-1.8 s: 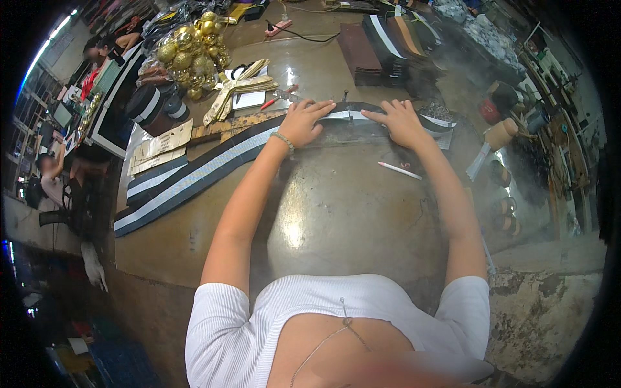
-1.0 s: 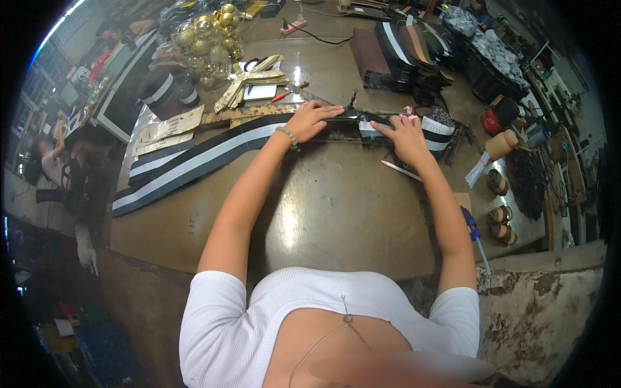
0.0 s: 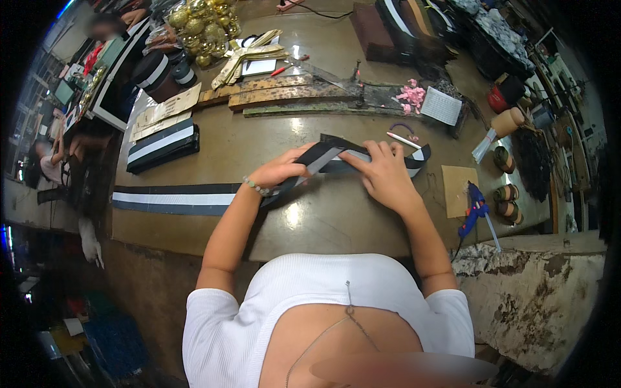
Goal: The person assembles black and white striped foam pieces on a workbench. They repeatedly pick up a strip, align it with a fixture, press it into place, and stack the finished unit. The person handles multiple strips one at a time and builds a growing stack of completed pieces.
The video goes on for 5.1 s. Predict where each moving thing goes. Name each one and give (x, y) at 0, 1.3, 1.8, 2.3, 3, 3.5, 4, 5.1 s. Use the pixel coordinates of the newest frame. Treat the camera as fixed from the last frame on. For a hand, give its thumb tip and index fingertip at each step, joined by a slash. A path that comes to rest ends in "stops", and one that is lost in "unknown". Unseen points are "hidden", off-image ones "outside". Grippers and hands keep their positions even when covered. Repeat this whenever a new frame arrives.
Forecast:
long striped ribbon strip: (218, 199) (261, 168) (254, 166) (286, 99) (266, 94) (265, 97) (264, 100) (259, 102)
short striped ribbon piece: (378, 158) (358, 170) stops
left hand: (304, 172)/(318, 158) (293, 181)/(294, 139) (311, 181)/(310, 150) (360, 117)/(390, 94) (321, 88)/(348, 76) (322, 92)/(348, 80) (322, 92)/(346, 82) (319, 89)/(342, 77)
right hand: (364, 173)/(343, 150) (421, 157)/(432, 129) (345, 189)/(351, 161) (456, 114)/(447, 94) (394, 88)/(371, 77) (393, 89)/(371, 81) (399, 90)/(371, 84) (388, 92)/(371, 84)

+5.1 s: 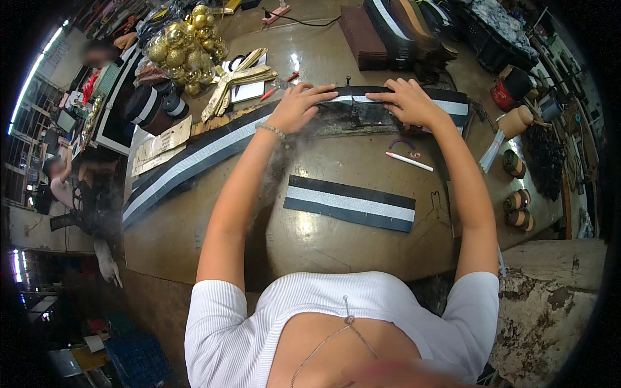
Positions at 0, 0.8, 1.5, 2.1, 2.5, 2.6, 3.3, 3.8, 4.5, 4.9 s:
long striped ribbon strip: (250, 131) (226, 143) (218, 154) (217, 162) (223, 175) (225, 173) (279, 155) (257, 115) (255, 116) (257, 123)
short striped ribbon piece: hidden (417, 114) (423, 126) (353, 197) (350, 199) stops
left hand: (311, 110)/(334, 94) (313, 118)/(337, 102) (308, 121)/(328, 99) (327, 126)/(333, 78) (319, 147)/(336, 93) (325, 150)/(343, 96) (405, 178)/(405, 113) (324, 103)/(339, 86) (319, 104)/(345, 94) (320, 109)/(343, 97)
right hand: (385, 105)/(366, 98) (394, 113)/(371, 105) (414, 140)/(392, 120) (313, 212)/(306, 185) (370, 236)/(368, 187) (371, 234)/(368, 186) (348, 140)/(334, 123) (409, 101)/(388, 79) (395, 111)/(382, 90) (390, 105)/(366, 93)

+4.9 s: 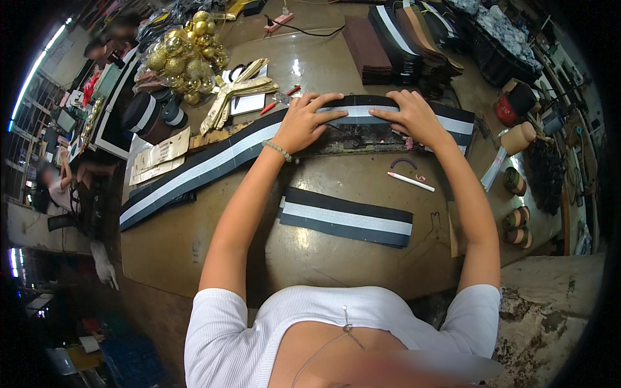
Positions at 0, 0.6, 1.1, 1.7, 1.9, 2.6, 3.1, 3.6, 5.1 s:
long striped ribbon strip: (257, 139) (259, 140) (258, 141) (258, 138) (257, 138) (234, 153) (227, 156) (219, 167) (256, 135)
short striped ribbon piece: hidden hidden hidden hidden hidden (418, 131) (418, 138) (423, 157) (346, 218)
left hand: (322, 125)/(345, 114) (321, 129)/(345, 118) (319, 130)/(347, 120) (318, 124)/(342, 112) (316, 123)/(341, 110) (316, 133)/(341, 120) (315, 135)/(338, 119) (310, 131)/(326, 111) (325, 125)/(344, 111)
right hand: (393, 123)/(369, 110) (395, 117)/(368, 112) (395, 122)/(368, 117) (400, 120)/(371, 110) (401, 123)/(373, 107) (400, 130)/(373, 121) (401, 137)/(375, 128) (414, 170)/(394, 149) (398, 116)/(379, 105)

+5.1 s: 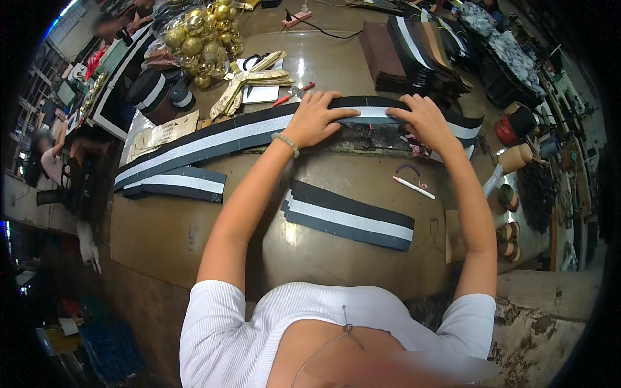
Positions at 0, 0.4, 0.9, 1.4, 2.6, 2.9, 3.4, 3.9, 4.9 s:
long striped ribbon strip: (267, 126) (271, 127) (271, 128) (269, 129) (241, 136) (231, 142) (218, 151) (243, 153) (277, 121)
short striped ribbon piece: hidden hidden hidden hidden (426, 140) (427, 150) (401, 206) (352, 221) (352, 221)
left hand: (337, 124)/(357, 113) (338, 129)/(359, 117) (337, 130)/(359, 119) (336, 130)/(358, 120) (327, 138)/(354, 120) (329, 141)/(352, 124) (319, 131)/(334, 103) (371, 147)/(383, 120) (337, 127)/(348, 111)
right hand: (407, 124)/(391, 112) (407, 129)/(384, 115) (408, 128)/(380, 119) (409, 131)/(381, 121) (403, 140)/(386, 127) (404, 150)/(389, 135) (385, 207)/(364, 185) (269, 198)/(256, 170) (409, 116)/(393, 107)

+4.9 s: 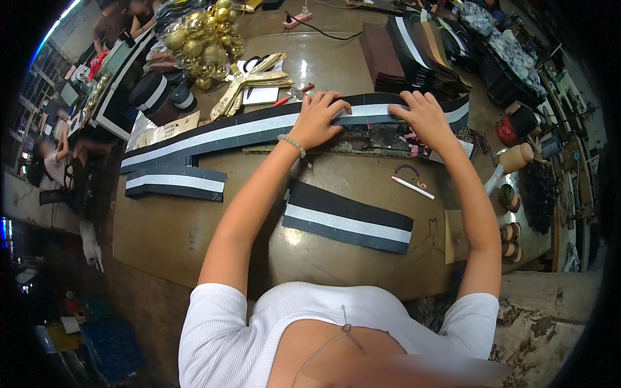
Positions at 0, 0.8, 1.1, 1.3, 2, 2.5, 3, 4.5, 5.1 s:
long striped ribbon strip: (277, 122) (281, 126) (281, 127) (281, 127) (277, 126) (276, 132) (242, 135) (228, 134) (267, 125)
short striped ribbon piece: hidden hidden hidden hidden hidden hidden (423, 131) (354, 218) (354, 222)
left hand: (336, 128)/(346, 112) (338, 134)/(350, 119) (337, 135)/(349, 120) (337, 136)/(349, 121) (335, 131)/(355, 111) (337, 139)/(355, 119) (335, 140)/(354, 122) (364, 137)/(373, 103) (357, 141)/(353, 104)
right hand: (408, 116)/(392, 108) (407, 133)/(380, 114) (410, 142)/(378, 115) (412, 147)/(380, 118) (410, 123)/(385, 110) (403, 133)/(385, 121) (402, 138)/(386, 127) (304, 242)/(296, 208) (399, 122)/(379, 109)

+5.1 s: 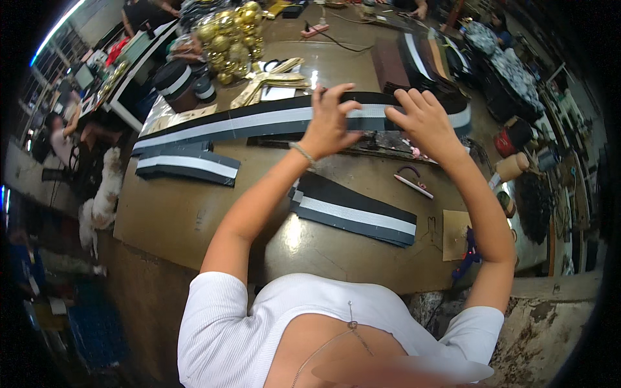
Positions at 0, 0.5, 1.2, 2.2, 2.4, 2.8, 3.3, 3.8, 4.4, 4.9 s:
long striped ribbon strip: (286, 116) (294, 117) (294, 121) (292, 124) (292, 124) (292, 124) (261, 126) (257, 125) (246, 127) (269, 129)
short striped ribbon piece: hidden hidden hidden hidden hidden hidden (425, 136) (425, 146) (390, 202) (353, 216)
left hand: (364, 138)/(364, 102) (344, 128)/(361, 113) (341, 133)/(358, 121) (342, 135)/(358, 124) (340, 134)/(359, 123) (339, 131)/(359, 122) (339, 134)/(361, 119) (338, 139)/(358, 125) (340, 124)/(355, 95) (409, 159)/(418, 115)
right hand: (403, 123)/(386, 109) (416, 122)/(394, 114) (408, 139)/(386, 124) (409, 140)/(384, 128) (408, 137)/(384, 127) (412, 136)/(390, 120) (413, 149)/(389, 128) (408, 150)/(392, 138) (373, 211)/(364, 182) (303, 149)/(302, 131)

